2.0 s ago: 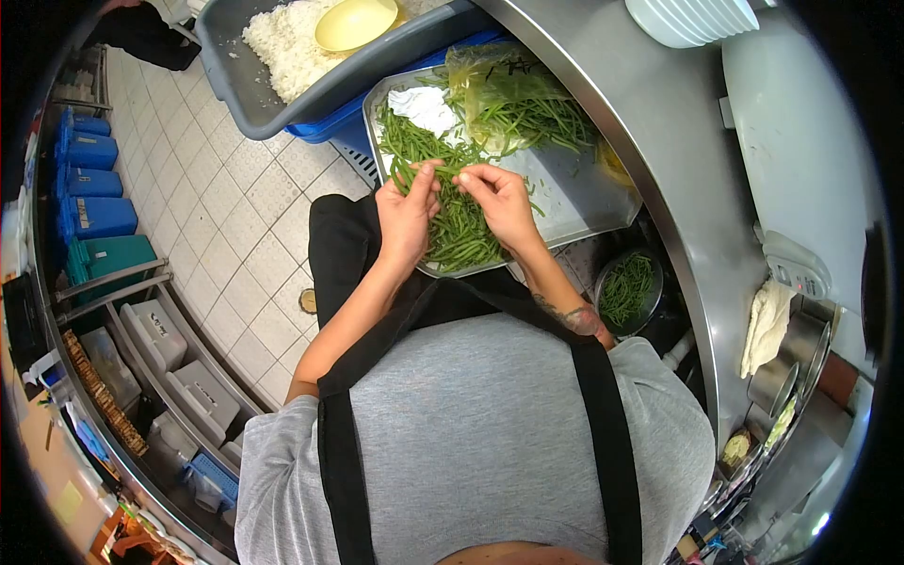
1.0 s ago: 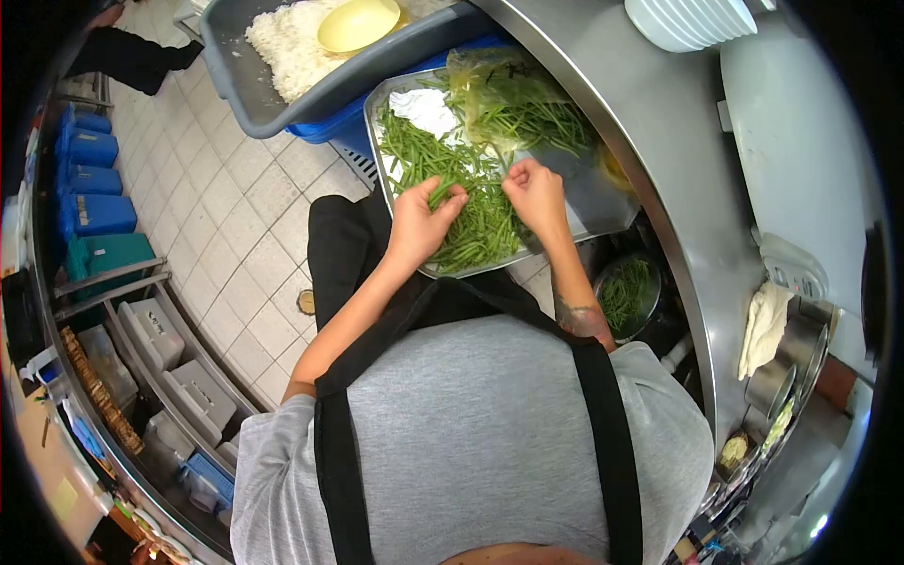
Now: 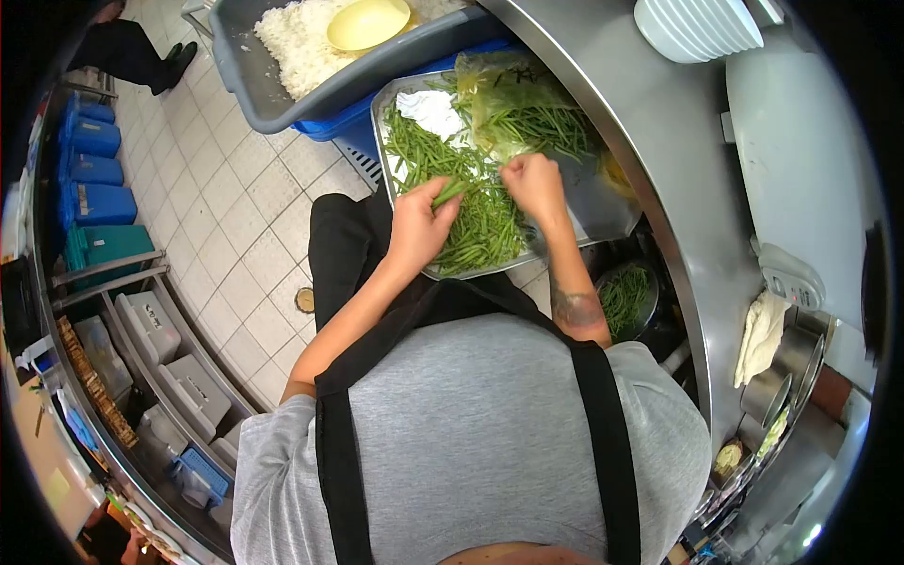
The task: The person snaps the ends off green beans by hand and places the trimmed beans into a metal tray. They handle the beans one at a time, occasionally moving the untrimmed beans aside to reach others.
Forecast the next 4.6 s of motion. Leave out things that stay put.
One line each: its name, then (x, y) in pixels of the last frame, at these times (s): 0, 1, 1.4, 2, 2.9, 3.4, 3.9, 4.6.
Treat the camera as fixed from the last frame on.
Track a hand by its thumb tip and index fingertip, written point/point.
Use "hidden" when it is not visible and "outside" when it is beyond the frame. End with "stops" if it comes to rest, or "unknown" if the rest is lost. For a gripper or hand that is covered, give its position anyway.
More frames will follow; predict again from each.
bunch of green beans: (441, 196) (414, 176) (424, 184) (412, 185) (400, 180) (468, 483) (427, 538) (441, 179)
left hand: (457, 196)/(457, 181) (435, 170)/(444, 181) (436, 172)/(447, 182) (426, 167)/(431, 173) (412, 165)/(428, 168) (378, 534)/(568, 500) (342, 423)/(521, 387) (458, 169)/(460, 179)
right hand: (506, 168)/(513, 177) (479, 214)/(482, 211) (463, 207)/(465, 205) (455, 205)/(453, 202) (478, 193)/(485, 177) (521, 132)/(526, 121) (515, 137)/(528, 133) (472, 169)/(466, 161)

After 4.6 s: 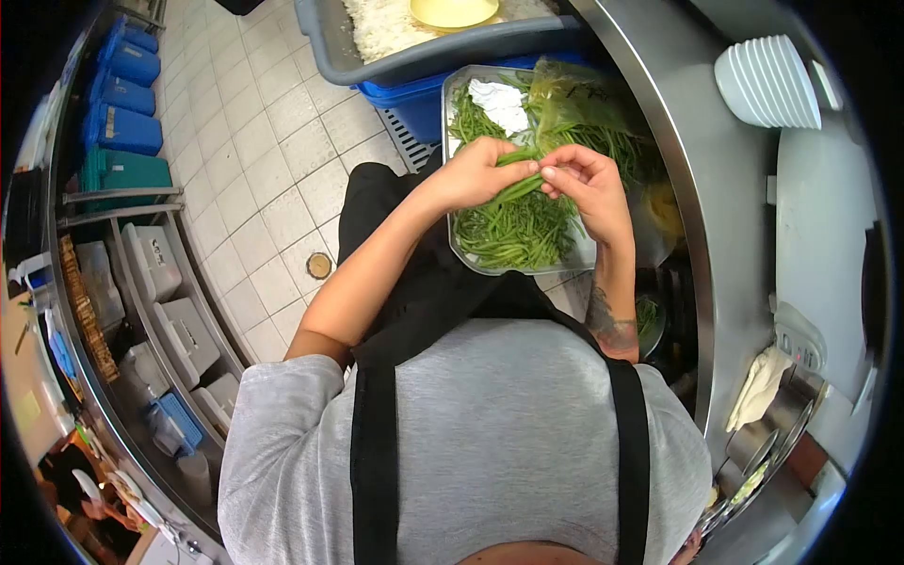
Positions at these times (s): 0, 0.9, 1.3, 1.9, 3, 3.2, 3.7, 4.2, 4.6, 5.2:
bunch of green beans: (511, 172) (505, 189) (512, 185) (476, 156) (452, 142) (454, 144) (470, 151) (492, 178) (534, 210) (520, 195)
left hand: (532, 166)/(528, 176) (533, 183)/(529, 197) (536, 173)/(535, 186) (495, 136)/(500, 147) (471, 129)/(471, 134) (475, 134)/(472, 137) (475, 136)/(480, 144) (504, 162)/(508, 170) (527, 210)/(549, 182) (520, 205)/(518, 199)
right hand: (547, 170)/(542, 161) (546, 169)/(543, 162) (545, 162)/(544, 155) (520, 184)/(516, 173) (508, 198)/(508, 196) (509, 191)/(509, 192) (555, 164)/(549, 171) (601, 162)/(598, 168) (559, 207)/(557, 204) (551, 186)/(550, 178)

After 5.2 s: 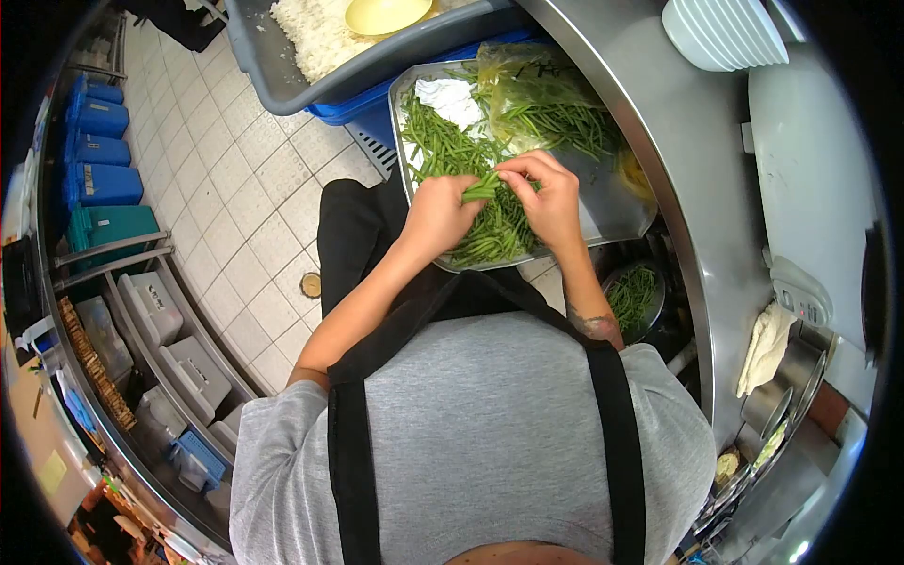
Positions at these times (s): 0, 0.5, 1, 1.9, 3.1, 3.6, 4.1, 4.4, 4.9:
bunch of green beans: (477, 189) (464, 180) (455, 177) (401, 152) (455, 178) (479, 186) (426, 164) (415, 162) (421, 171)
left hand: (478, 200)/(476, 194) (484, 178)/(491, 187) (479, 175)/(483, 191) (422, 135)/(435, 141) (477, 182)/(473, 175) (475, 196)/(487, 165) (435, 142)/(454, 150) (418, 141)/(437, 144) (424, 146)/(437, 160)
right hand: (505, 175)/(503, 167) (504, 156)/(494, 151) (493, 175)/(491, 170) (474, 184)/(471, 190) (540, 152)/(546, 149) (515, 180)/(516, 172) (491, 181)/(493, 178) (463, 206)/(468, 204) (454, 245)/(456, 242)

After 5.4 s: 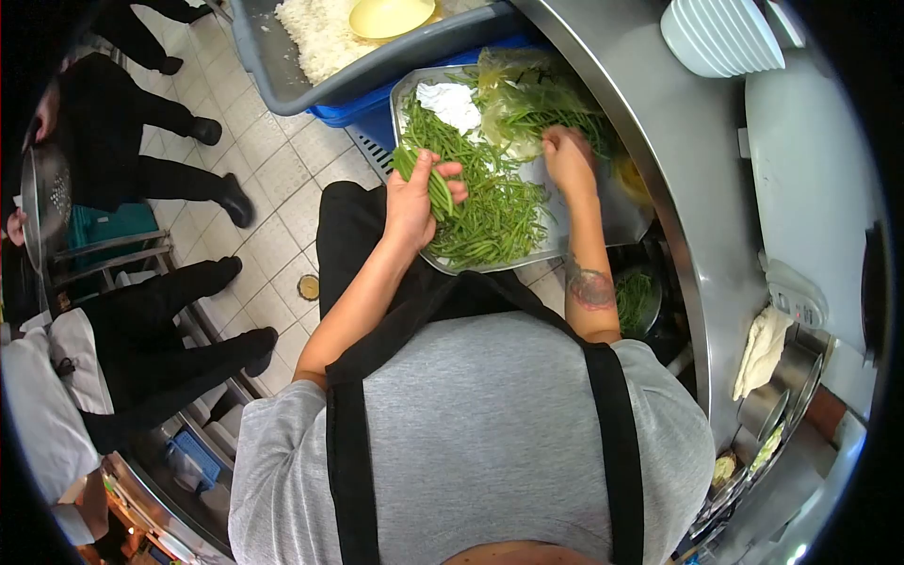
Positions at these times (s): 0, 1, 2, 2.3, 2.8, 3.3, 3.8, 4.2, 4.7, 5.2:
bunch of green beans: (425, 181) (475, 189) (489, 201) (472, 189) (462, 184) (444, 175) (459, 184) stops
left hand: (423, 149)/(436, 160) (490, 197)/(488, 184) (494, 208)/(494, 201) (496, 186)/(490, 205) (485, 179)/(486, 194) (471, 174)/(478, 183) (476, 182)/(481, 191) (478, 188)/(481, 188) (483, 188)/(486, 191) (485, 191)/(491, 196)
right hand: (546, 144)/(545, 138) (536, 198)/(542, 198) (518, 189)/(521, 185) (505, 173)/(505, 177) (496, 166)/(496, 167) (514, 164)/(509, 164) (504, 174)/(505, 175) (508, 182)/(499, 177) (494, 181)/(491, 183) (495, 170)/(487, 175)

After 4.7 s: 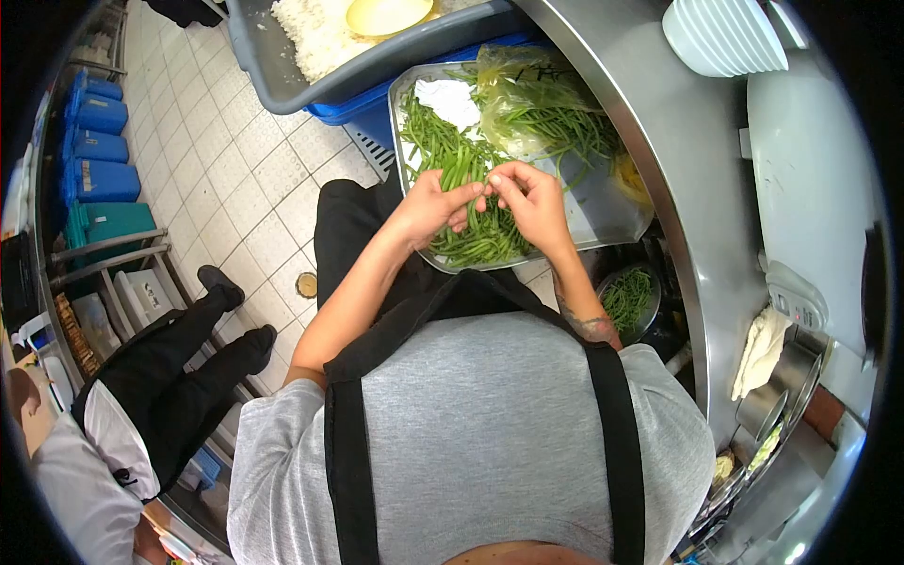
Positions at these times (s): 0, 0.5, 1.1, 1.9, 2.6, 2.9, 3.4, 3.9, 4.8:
bunch of green beans: (458, 184) (459, 183) (464, 183) (423, 172) (433, 180) (423, 173) (425, 177) (427, 174) (445, 180)
left hand: (482, 187)/(484, 190) (483, 190)/(490, 195) (489, 192)/(493, 196) (436, 155)/(446, 148) (443, 159)/(453, 153) (443, 158)/(450, 151) (450, 163)/(457, 165) (451, 165)/(455, 167) (461, 169)/(467, 184)
right hand: (493, 180)/(490, 182) (493, 169)/(485, 174) (499, 169)/(488, 172) (489, 189)/(482, 190) (529, 175)/(524, 185) (482, 179)/(481, 183) (474, 184)/(471, 175) (471, 190)/(473, 188) (547, 201)/(549, 193)

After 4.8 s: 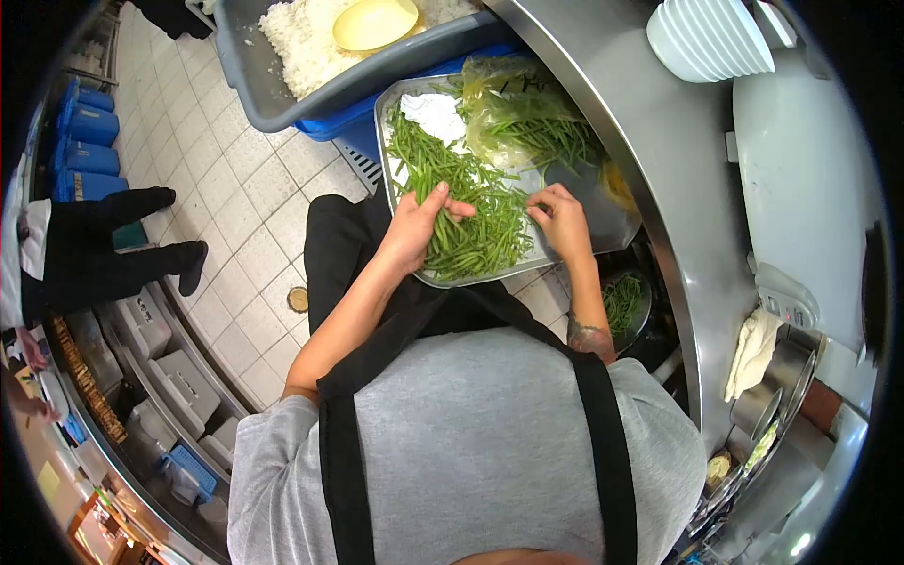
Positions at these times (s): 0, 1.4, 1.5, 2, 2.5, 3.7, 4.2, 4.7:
bunch of green beans: (431, 195) (431, 192) (415, 189) (412, 188) (410, 205) (448, 204) (447, 205) (406, 196)
left hand: (446, 183)/(453, 198) (462, 194)/(473, 199) (437, 174)/(451, 179) (426, 171)/(439, 173) (414, 177)/(425, 184) (467, 212)/(465, 207) (465, 213)/(465, 208) (426, 174)/(439, 183)
right hand: (533, 213)/(535, 204) (497, 189)/(487, 185) (487, 196)/(479, 188) (478, 214)/(471, 215) (480, 213)/(478, 206) (493, 198)/(492, 194) (490, 209)/(489, 204) (503, 189)/(495, 198)

